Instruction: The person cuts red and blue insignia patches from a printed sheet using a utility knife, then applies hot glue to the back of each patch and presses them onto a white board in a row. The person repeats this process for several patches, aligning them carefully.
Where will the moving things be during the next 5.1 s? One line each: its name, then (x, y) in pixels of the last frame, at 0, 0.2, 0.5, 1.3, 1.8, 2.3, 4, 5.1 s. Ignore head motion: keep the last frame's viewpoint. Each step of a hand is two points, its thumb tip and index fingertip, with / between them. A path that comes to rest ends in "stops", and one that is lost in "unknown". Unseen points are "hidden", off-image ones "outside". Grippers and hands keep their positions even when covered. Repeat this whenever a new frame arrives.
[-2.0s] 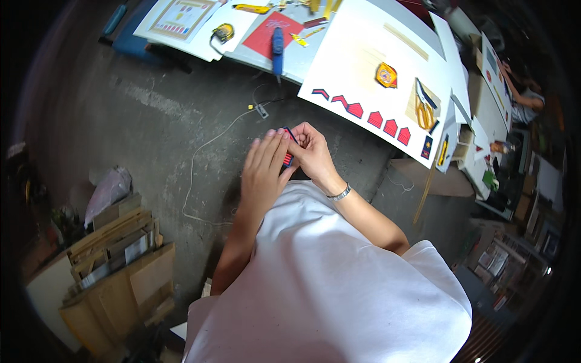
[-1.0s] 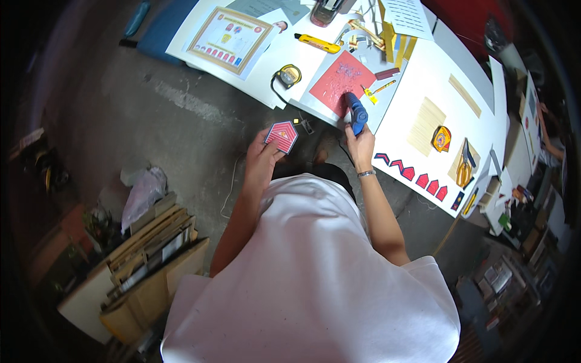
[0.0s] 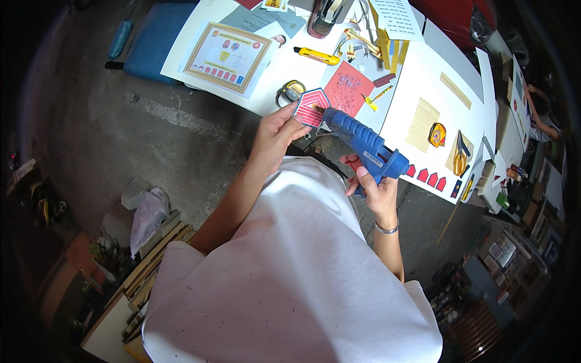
left hand: (300, 115)/(307, 101) (301, 117)/(305, 100) (304, 120)/(306, 100) (303, 120)/(304, 101) (300, 122)/(303, 101) (299, 121)/(302, 101) (292, 123)/(294, 102) (288, 109)/(289, 107)

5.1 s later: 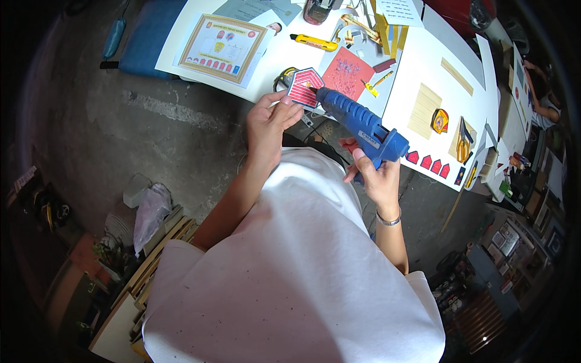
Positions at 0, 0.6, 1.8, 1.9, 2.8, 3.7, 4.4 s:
right hand: (354, 150)/(357, 132) (352, 141)/(354, 130) (354, 145)/(354, 141) (354, 146)/(354, 142) (353, 155)/(356, 149) (358, 150)/(362, 141) (359, 153)/(364, 140)

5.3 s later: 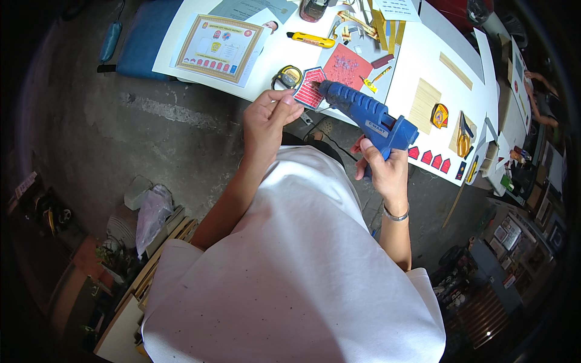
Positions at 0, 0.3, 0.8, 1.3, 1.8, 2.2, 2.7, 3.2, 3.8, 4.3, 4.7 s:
red and blue chevron patch with gold star: (310, 88) (311, 89) (310, 89) (280, 85) (331, 114) (364, 156) (377, 210) (401, 221) (461, 207) (465, 199) (457, 183)
blue hot glue gun: (369, 117) (372, 118) (373, 124) (383, 109) (357, 94) (358, 109) stops
left hand: (288, 95)/(294, 93) (288, 96)/(293, 94) (288, 97)/(292, 93) (261, 97)/(266, 92) (303, 126)/(307, 120) (342, 169)/(348, 163) (362, 223)/(373, 216) (392, 235)/(398, 232) (376, 184)/(376, 184) (358, 197)/(357, 200) (427, 186)/(426, 187)
right hand: (364, 140)/(362, 131) (366, 143)/(363, 135) (365, 147)/(365, 144) (371, 124)/(375, 117) (346, 106)/(357, 100) (378, 153)/(379, 153) (383, 214)/(380, 213) (405, 221)/(404, 222) (467, 218)/(467, 217) (473, 204)/(474, 204) (464, 184)/(464, 184)

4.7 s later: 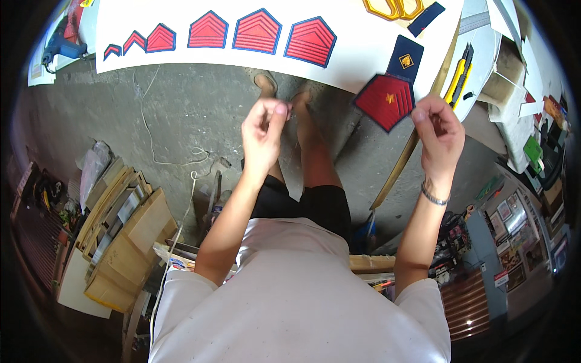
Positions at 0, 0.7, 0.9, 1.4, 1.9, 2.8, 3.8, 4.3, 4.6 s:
red and blue chevron patch with gold star: (385, 102) (361, 65) (360, 64) (360, 63) (360, 61) stops
left hand: (287, 108)/(287, 111) (355, 75)/(352, 72) (354, 73)/(349, 66) (352, 68)/(348, 63) stops
right hand: (412, 108)/(413, 110) (391, 68)/(387, 68) (391, 67)/(386, 67) (390, 67)/(386, 65) (389, 66)/(388, 63) (386, 63)/(389, 63) (387, 63)/(390, 60) (368, 75)/(362, 50) (367, 74)/(362, 50)

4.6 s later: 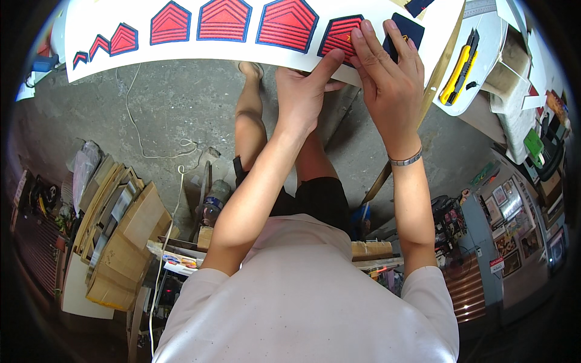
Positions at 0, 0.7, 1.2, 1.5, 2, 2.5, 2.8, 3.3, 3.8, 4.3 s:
left hand: (339, 51)/(334, 43) (321, 57)/(348, 32) (315, 57)/(338, 31) (319, 58)/(343, 28) (306, 75)/(301, 76) (332, 44)/(338, 44) (333, 43)/(338, 43) (332, 44)/(336, 43) (273, 47)/(311, 54) (259, 54)/(309, 64)
right hand: (358, 59)/(351, 32) (356, 64)/(354, 35) (390, 66)/(404, 38) (470, 90)/(482, 73) (352, 66)/(356, 37) (356, 61)/(356, 34) (356, 61)/(356, 34) (354, 63)/(355, 34) (327, 39)/outside (283, 23)/outside

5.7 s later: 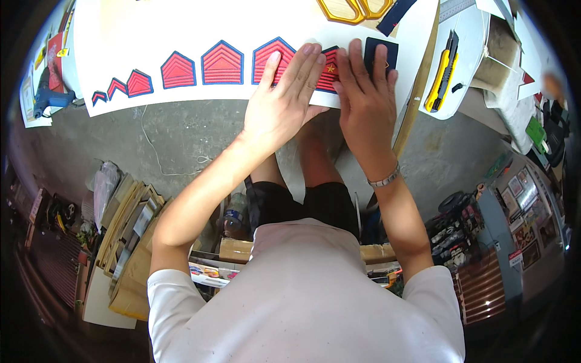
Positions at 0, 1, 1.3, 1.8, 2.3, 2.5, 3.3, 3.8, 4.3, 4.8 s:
left hand: (319, 109)/(318, 58) (316, 106)/(326, 53) (316, 106)/(325, 49) (312, 107)/(316, 62) (295, 106)/(315, 80) (298, 111)/(314, 88) (312, 75)/(318, 72) (310, 73)/(316, 75) (312, 71)/(317, 72) (315, 71)/(319, 71)
right hand: (340, 82)/(340, 49) (345, 84)/(335, 51) (341, 85)/(330, 52) (344, 95)/(342, 63) (334, 112)/(332, 83) (331, 113)/(326, 84) (328, 108)/(321, 79) (337, 110)/(331, 82) (330, 91)/(321, 60) (337, 87)/(332, 57)

